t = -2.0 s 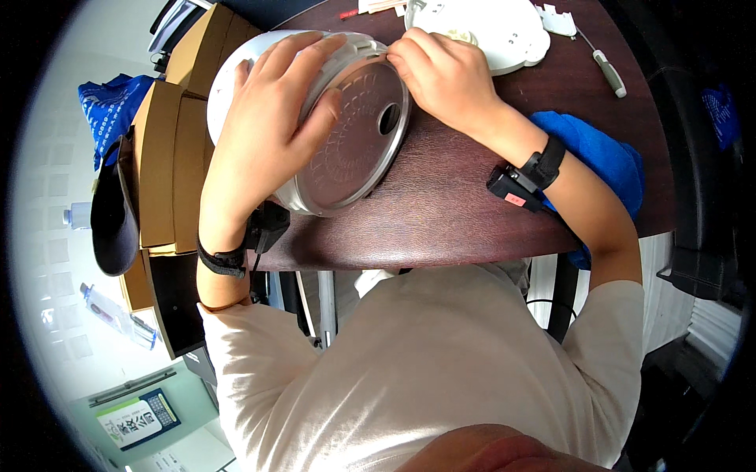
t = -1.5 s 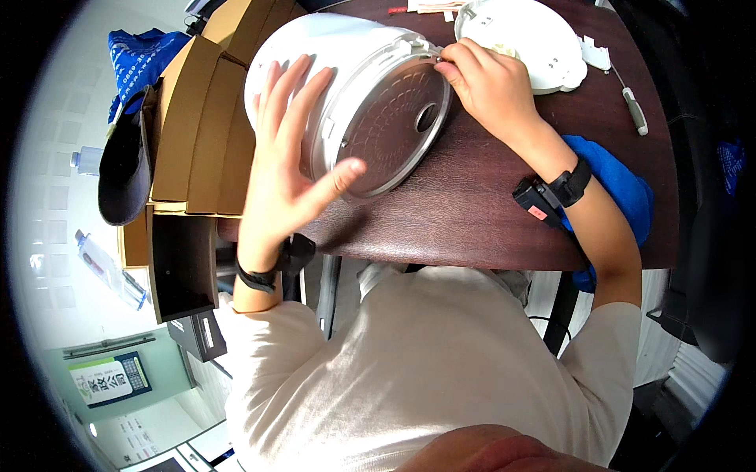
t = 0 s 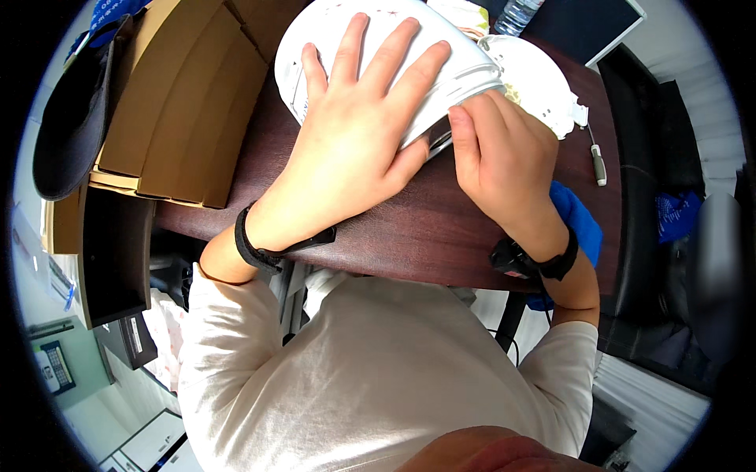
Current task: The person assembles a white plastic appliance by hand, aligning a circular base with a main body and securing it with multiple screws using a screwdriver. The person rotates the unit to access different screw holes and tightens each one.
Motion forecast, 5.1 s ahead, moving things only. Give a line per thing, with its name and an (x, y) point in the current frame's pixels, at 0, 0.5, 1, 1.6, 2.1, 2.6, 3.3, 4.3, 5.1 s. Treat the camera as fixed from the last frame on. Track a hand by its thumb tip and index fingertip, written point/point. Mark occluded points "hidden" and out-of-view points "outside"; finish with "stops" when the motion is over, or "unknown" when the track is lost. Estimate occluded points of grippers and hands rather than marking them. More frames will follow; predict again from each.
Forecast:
white rice cooker body with metal plate: (387, 73) (387, 71) (387, 80) (391, 73) (399, 70) (398, 53) (426, 46) (419, 47) (404, 45)
left hand: (406, 130)/(451, 48) (422, 106)/(459, 39) (396, 168)/(371, 62) (362, 126)/(396, 38) (391, 99)/(409, 25) (400, 69)/(417, 9) (413, 59)/(431, 6) (412, 59)/(430, 7) (421, 62)/(443, 5)
right hand: (446, 110)/(464, 118) (491, 90)/(486, 98) (487, 91)/(491, 46) (488, 84)/(493, 58) (492, 92)/(494, 79) (486, 69)/(489, 59) (580, 126)/(586, 134) (579, 126)/(586, 133) (469, 65)/(482, 70)

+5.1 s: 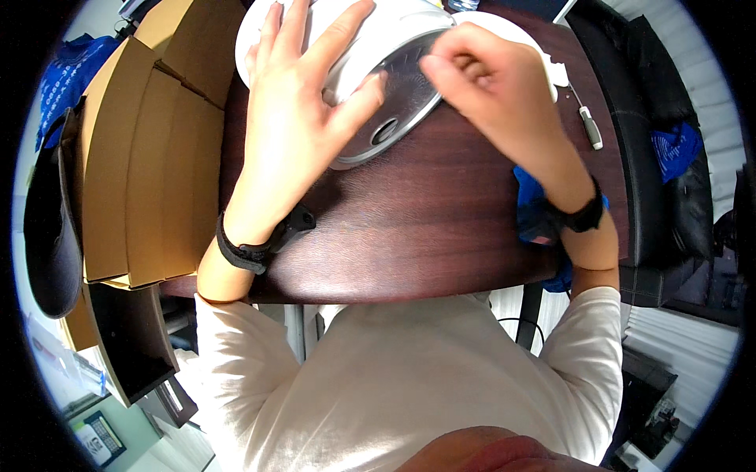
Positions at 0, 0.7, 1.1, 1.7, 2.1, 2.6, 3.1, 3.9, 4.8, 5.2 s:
right hand: (425, 68)/(443, 69) (375, 86)/(396, 61) (379, 91)/(401, 72) (374, 87)/(396, 71) (377, 79)/(404, 62) (387, 86)/(398, 71) (392, 84)/(398, 63) (385, 75)/(400, 66) (394, 82)/(400, 70) (389, 84)/(403, 78)

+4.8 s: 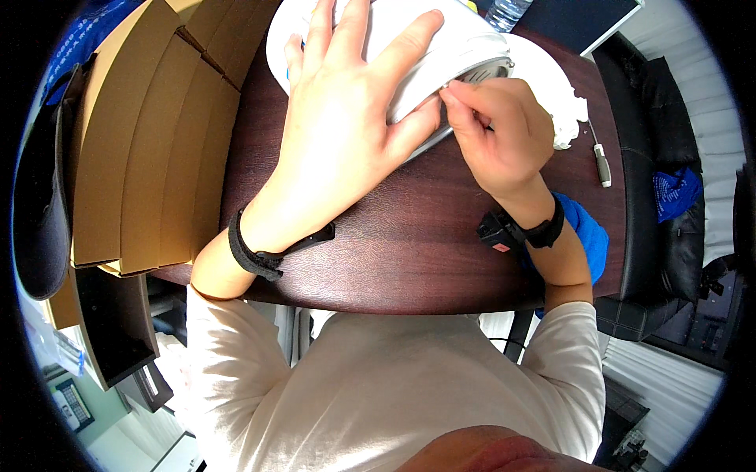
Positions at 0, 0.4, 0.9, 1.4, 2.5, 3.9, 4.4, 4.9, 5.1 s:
white rice cooker body with metal plate: (386, 64) (386, 63) (383, 60) (382, 63) (409, 68) (374, 89) stops
small silver screw: hidden hidden hidden hidden (582, 129) hidden (481, 225) (462, 216) (466, 214)
left hand: (410, 85)/(436, 14) (405, 78)/(427, 17) (425, 96)/(449, 17) (410, 83)/(436, 17) (427, 96)/(425, 24) (480, 248)/(488, 230) (454, 216)/(453, 165) (322, 97)/(323, 69) (317, 148)/(333, 28)
right hand: (439, 97)/(450, 87) (434, 98)/(450, 96) (450, 103)/(457, 90) (442, 99)/(458, 94) (586, 130)/(587, 131) (496, 243)/(486, 231) (484, 227)/(476, 224) (466, 218)/(460, 218) (469, 214)/(461, 216)

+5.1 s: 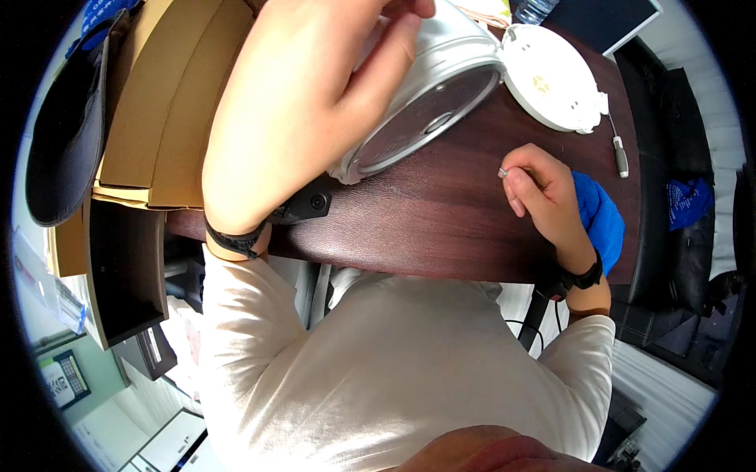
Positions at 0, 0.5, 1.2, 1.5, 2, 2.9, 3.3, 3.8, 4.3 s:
white rice cooker body with metal plate: (396, 71) (405, 67) (417, 56) (421, 58) (430, 57) (425, 57) stops
small silver screw: (502, 173) (469, 164) (401, 148) (405, 142) (409, 136) (414, 132) stops
left hand: (397, 74)/outside (418, 111)/(445, 2) (456, 89)/outside (476, 82)/outside (483, 82)/outside (495, 73)/outside (490, 72)/outside unknown
right hand: (505, 173)/(498, 175) (473, 168)/(467, 166) (403, 153)/(411, 146) (407, 147)/(415, 140) (409, 141)/(417, 134) (415, 139)/(425, 137) (420, 135)/(411, 151) (415, 140)/(421, 135) (417, 142)/(423, 133)

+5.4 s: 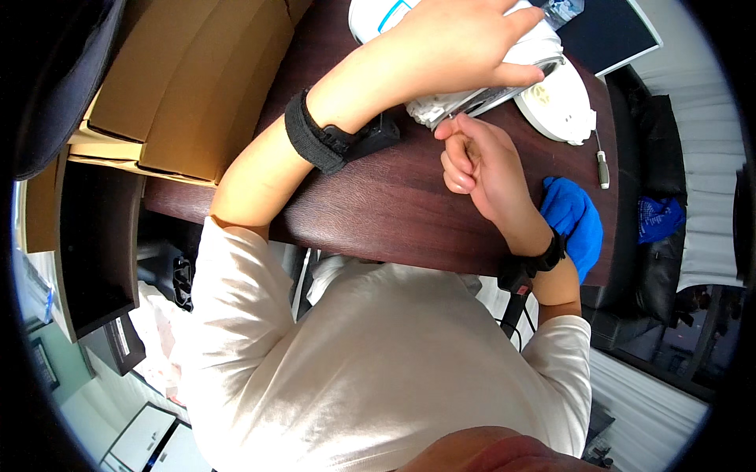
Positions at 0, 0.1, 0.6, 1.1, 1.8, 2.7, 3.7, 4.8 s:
right hand: (458, 117)/(447, 145) (453, 126)/(442, 144) (446, 122)/(456, 125) (442, 119)/(446, 128) (444, 121)/(453, 131) (444, 120)/(454, 129) (432, 120)/(447, 126) (442, 107)/(439, 122)

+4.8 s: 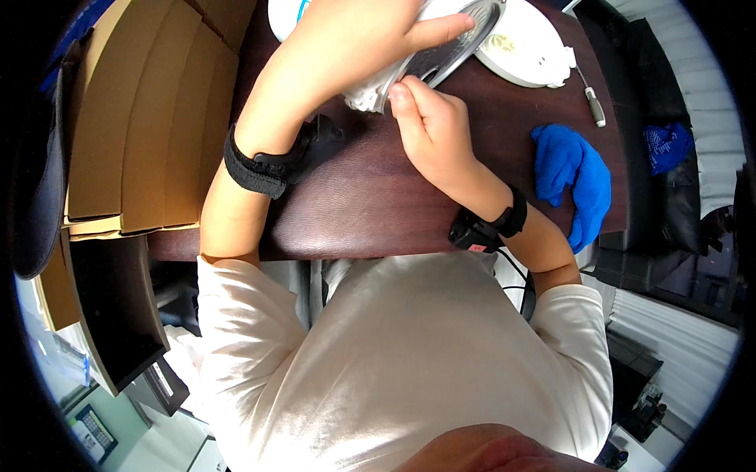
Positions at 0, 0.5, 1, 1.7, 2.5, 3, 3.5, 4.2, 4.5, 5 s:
white rice cooker body with metal plate: (387, 31) (409, 13) (383, 25) (387, 25) (396, 22) outside outside outside outside outside
left hand: (466, 20)/outside (435, 44)/outside (345, 129)/outside (343, 94)/(302, 7) outside outside outside outside outside outside
right hand: (390, 89)/(396, 104) (646, 64)/(626, 74) (583, 78)/(581, 69) (572, 69)/(575, 68) (564, 87)/(569, 96) (448, 112)/(459, 117) (416, 49)/(405, 46) (402, 35)/(405, 34) (402, 37)/(402, 34) (403, 32)/(397, 23)

